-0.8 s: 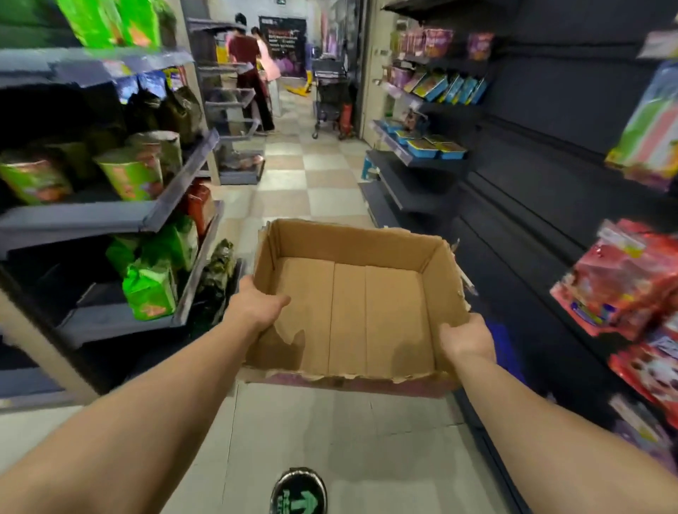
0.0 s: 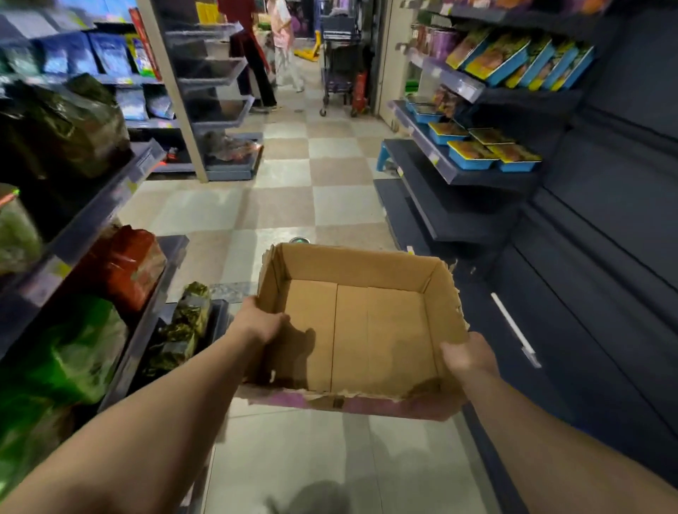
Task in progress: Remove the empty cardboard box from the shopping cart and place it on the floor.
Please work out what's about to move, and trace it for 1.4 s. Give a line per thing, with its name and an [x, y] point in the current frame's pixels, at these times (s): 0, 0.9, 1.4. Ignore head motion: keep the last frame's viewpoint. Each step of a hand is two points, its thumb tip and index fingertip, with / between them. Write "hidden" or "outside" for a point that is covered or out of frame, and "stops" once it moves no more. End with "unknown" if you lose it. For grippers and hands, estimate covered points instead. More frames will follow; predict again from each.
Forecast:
empty open cardboard box: [355, 331] [356, 222] [368, 220]
left hand: [288, 311]/[264, 298] [330, 201]/[322, 200] [352, 203]/[346, 201]
right hand: [439, 341]/[457, 340] [398, 237]/[403, 245] [397, 236]/[398, 247]

